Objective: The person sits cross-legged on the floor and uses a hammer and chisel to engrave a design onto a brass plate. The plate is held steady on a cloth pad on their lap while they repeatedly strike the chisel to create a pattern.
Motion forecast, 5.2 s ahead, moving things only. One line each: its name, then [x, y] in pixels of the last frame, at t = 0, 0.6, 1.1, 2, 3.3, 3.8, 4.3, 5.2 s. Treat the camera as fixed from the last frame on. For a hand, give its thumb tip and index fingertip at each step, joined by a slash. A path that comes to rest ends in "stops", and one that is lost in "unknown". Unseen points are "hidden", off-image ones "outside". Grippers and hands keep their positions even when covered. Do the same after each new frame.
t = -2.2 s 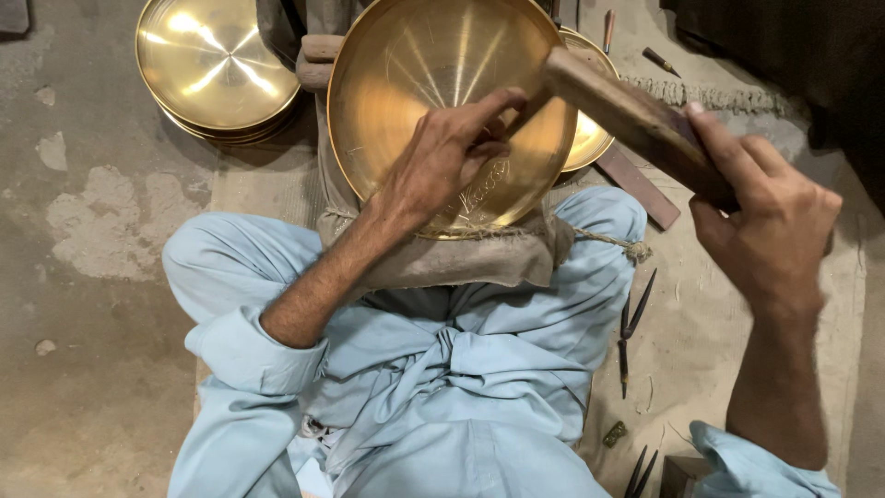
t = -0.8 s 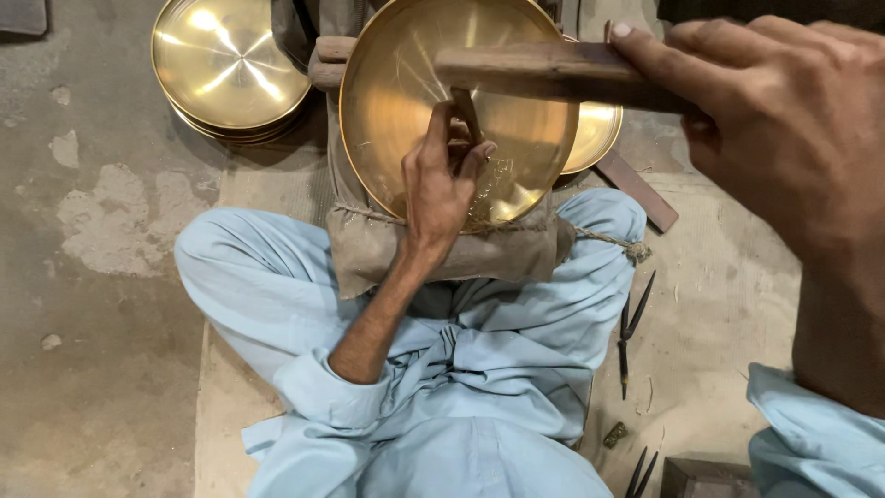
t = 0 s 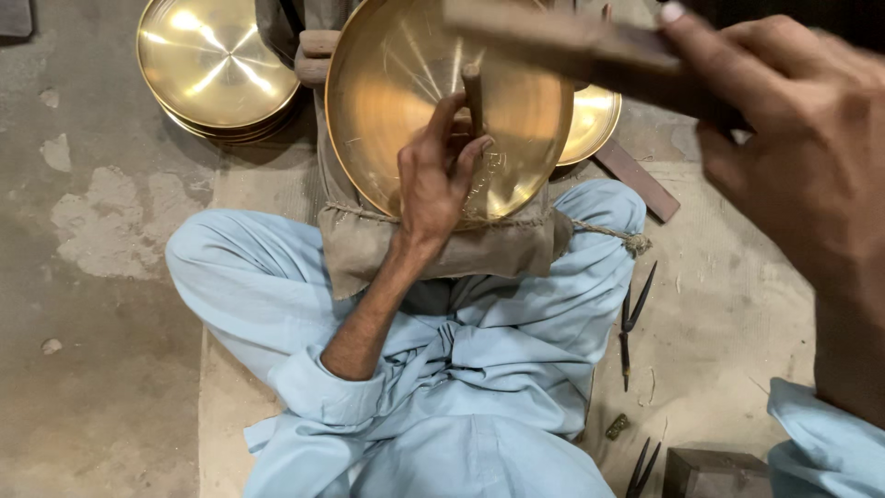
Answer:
wooden striking stick: [636, 62] [665, 119] [691, 121] [654, 170] [673, 163] [712, 109] [710, 108] [667, 137]
engraving chisel: [474, 105] [532, 107] [540, 121] [561, 141] [527, 100] [536, 107] [543, 108] [546, 118]
left hand: [487, 138]/[467, 90] [508, 146]/[526, 91] [509, 154]/[535, 103] [520, 143]/[553, 129] [508, 138]/[527, 86] [512, 148]/[533, 88] [513, 147]/[537, 92] [511, 151]/[537, 95]
right hand: [706, 114]/[673, 28] [694, 176]/[709, 105] [699, 177]/[729, 113] [671, 233]/[688, 183] [633, 242]/[681, 184] [696, 171]/[740, 112] [712, 170]/[740, 98] [711, 192]/[726, 124]

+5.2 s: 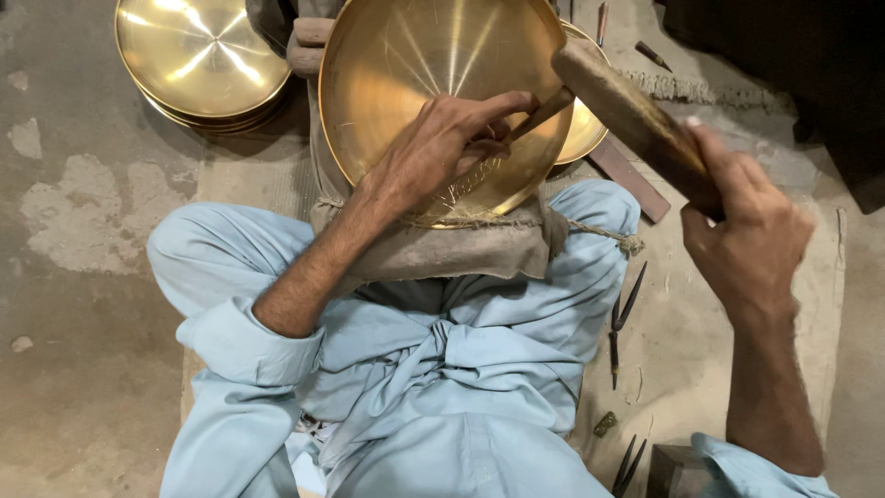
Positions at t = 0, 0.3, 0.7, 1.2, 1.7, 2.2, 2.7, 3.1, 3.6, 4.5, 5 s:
wooden striking stick: [657, 138] [679, 146] [652, 154] [649, 186] [642, 202] [652, 172] [705, 159] [696, 112] [656, 37] [527, 35] [531, 50]
engraving chisel: [539, 116] [538, 119] [544, 121] [546, 135] [547, 154] [531, 119] [538, 132] [524, 110] [482, 95] [441, 132] [443, 138]
left hand: [503, 148]/[531, 93] [500, 149]/[535, 94] [505, 153]/[538, 103] [505, 162]/[547, 121] [511, 159]/[550, 141] [493, 151]/[525, 100] [499, 152]/[542, 115] [492, 144]/[519, 88] [488, 126]/[461, 76] [467, 143]/[435, 117] [477, 145]/[440, 126]
right hand: [698, 193]/[715, 127] [694, 198]/[720, 137] [687, 219]/[693, 152] [658, 238]/[677, 174] [637, 241]/[658, 199] [636, 227]/[677, 172] [676, 196]/[711, 152] [688, 170]/[713, 117] [711, 87]/[698, 16] [651, 50]/outside [661, 68]/[584, 2]

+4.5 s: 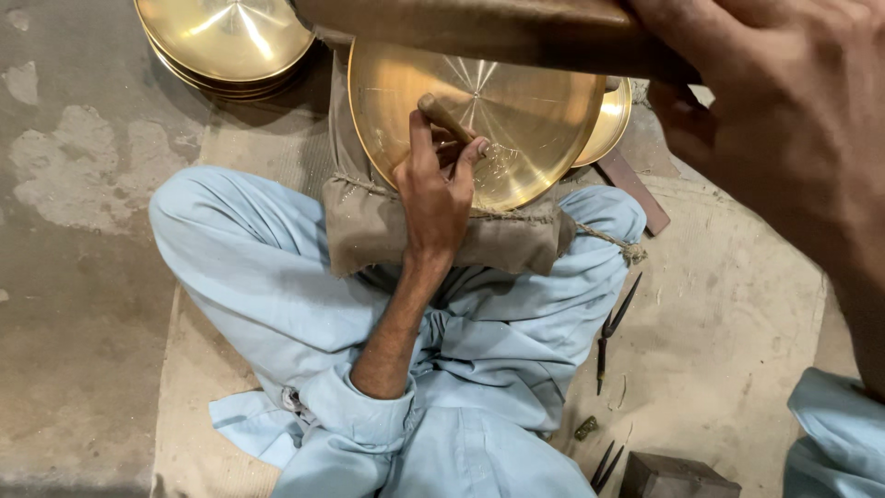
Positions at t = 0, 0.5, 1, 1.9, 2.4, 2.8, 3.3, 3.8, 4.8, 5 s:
wooden striking stick: [553, 35] [555, 50] [582, 78] [562, 35] [616, 41] [634, 68] [647, 131] [695, 152] [675, 205] [701, 196]
engraving chisel: [451, 125] [453, 131] [452, 135] [455, 113] [472, 99] [490, 101] [518, 105] [540, 132] [547, 153] [549, 154]
left hand: [476, 139]/[446, 109] [485, 141]/[451, 118] [479, 142]/[417, 101] [482, 135]/[453, 104] [488, 134]/[467, 95] [485, 139]/[486, 89] [493, 145]/[513, 91] [498, 157]/[539, 112] [503, 155]/[549, 137] [502, 157]/[544, 136]
right hand: [673, 64]/outside [680, 82]/[615, 7] [663, 67]/[605, 29] [670, 56]/[621, 11] [692, 76]/[665, 22] [716, 107]/[692, 38] [693, 182]/[693, 109] [670, 208]/[707, 164] [652, 236]/[676, 217] [654, 230]/[679, 215]

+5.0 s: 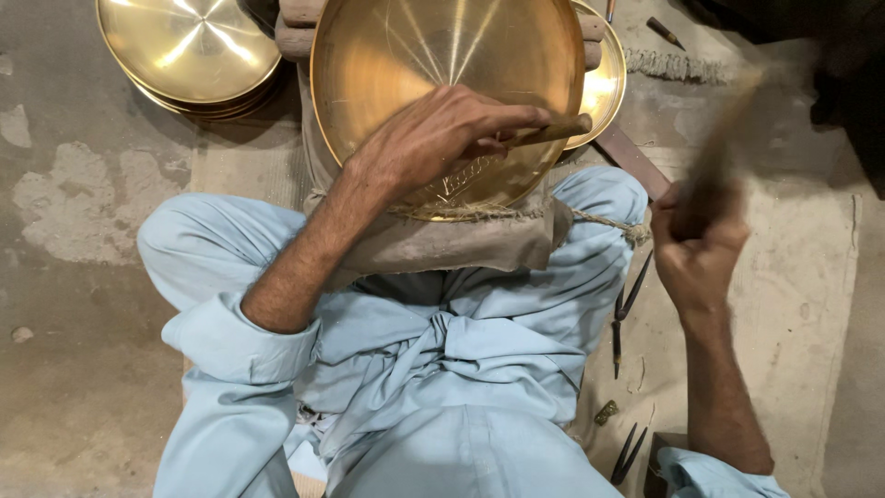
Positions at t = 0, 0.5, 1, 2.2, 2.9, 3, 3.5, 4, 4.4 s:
wooden striking stick: [712, 159] [701, 202] [667, 188] [629, 161] [623, 173] [670, 167] [635, 81] [583, 50] [513, 21]
engraving chisel: [546, 133] [531, 92] [541, 134] [535, 123] [539, 134] [533, 126] [478, 91] [417, 115] [420, 111]
left hand: [498, 142]/[539, 114] [504, 124]/[534, 75] [499, 141]/[544, 119] [499, 140]/[538, 111] [494, 146]/[532, 125] [490, 141]/[530, 114] [461, 128]/[470, 74] [447, 133]/[416, 111] [442, 136]/[416, 101]
right hand: [664, 200]/[690, 181] [635, 235]/[668, 218] [602, 240]/[638, 226] [650, 220]/[661, 184] [636, 221]/[652, 186] [642, 208]/[674, 180] [687, 122]/[665, 60] [610, 34]/[540, 4] [592, 45]/outside

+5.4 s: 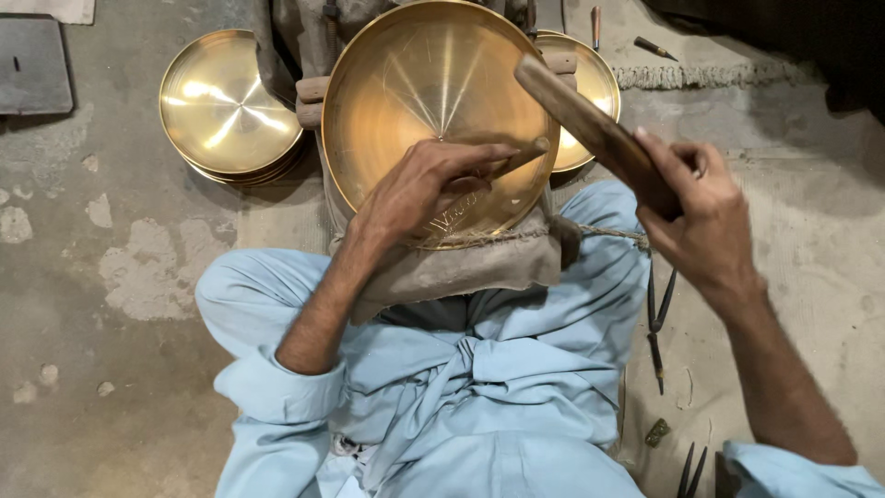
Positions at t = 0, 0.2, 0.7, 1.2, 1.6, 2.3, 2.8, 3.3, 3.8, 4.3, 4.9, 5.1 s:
wooden striking stick: [615, 149] [610, 172] [677, 164] [692, 178] [636, 206] [651, 194] [670, 174] [677, 170] [674, 170] [676, 172] [674, 188] [707, 153]
engraving chisel: [516, 162] [518, 161] [522, 165] [530, 170] [537, 176] [523, 143] [544, 149] [548, 153] [547, 154] [546, 157] stops
left hand: [481, 185]/[515, 150] [483, 190]/[517, 148] [483, 185]/[518, 150] [493, 176]/[531, 153] [501, 188]/[536, 162] [499, 176]/[520, 127] [507, 180]/[540, 140] [509, 174]/[542, 141] [506, 175]/[537, 142] [506, 176]/[537, 145] [503, 175]/[534, 144] [501, 168]/[534, 146]
right hand: [641, 201]/[641, 132] [643, 225]/[639, 159] [664, 208]/[699, 147] [658, 219]/[705, 174] [650, 249]/[670, 195] [649, 244]/[673, 191] [668, 224]/[693, 174] [680, 217]/[710, 160] [677, 217]/[705, 158] [673, 213]/[707, 158] [661, 223]/[679, 164] [664, 214]/[720, 157]

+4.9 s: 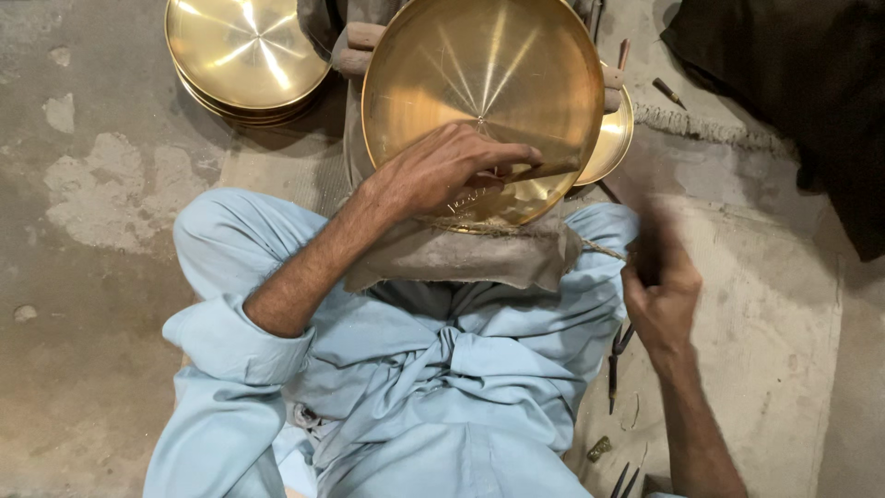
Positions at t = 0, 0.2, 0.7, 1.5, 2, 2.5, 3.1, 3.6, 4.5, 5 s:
wooden striking stick: [650, 228] [687, 202] [657, 227] [653, 145] [630, 91] [614, 89] [582, 74] [605, 85] [654, 144] [638, 193]
engraving chisel: [539, 173] [539, 173] [537, 183] [518, 138] [476, 123] [454, 132] [446, 142] [454, 132] [523, 150] [527, 151]
left hand: [499, 180]/[534, 157] [499, 172]/[535, 158] [498, 180]/[536, 166] [487, 172]/[514, 119] [468, 163]/[464, 109] [475, 160]/[451, 122] [475, 161]/[443, 136] [482, 162]/[451, 127] [482, 181]/[519, 133] [489, 177]/[526, 130]
right hand: [631, 257]/[660, 207] [637, 249]/[698, 208] [633, 258]/[669, 207] [701, 180]/[694, 134] [690, 115]/[641, 68] [669, 80]/[598, 55] [635, 84]/[581, 39] [645, 99]/[586, 58] [690, 195]/[698, 129] [663, 236]/[661, 175]

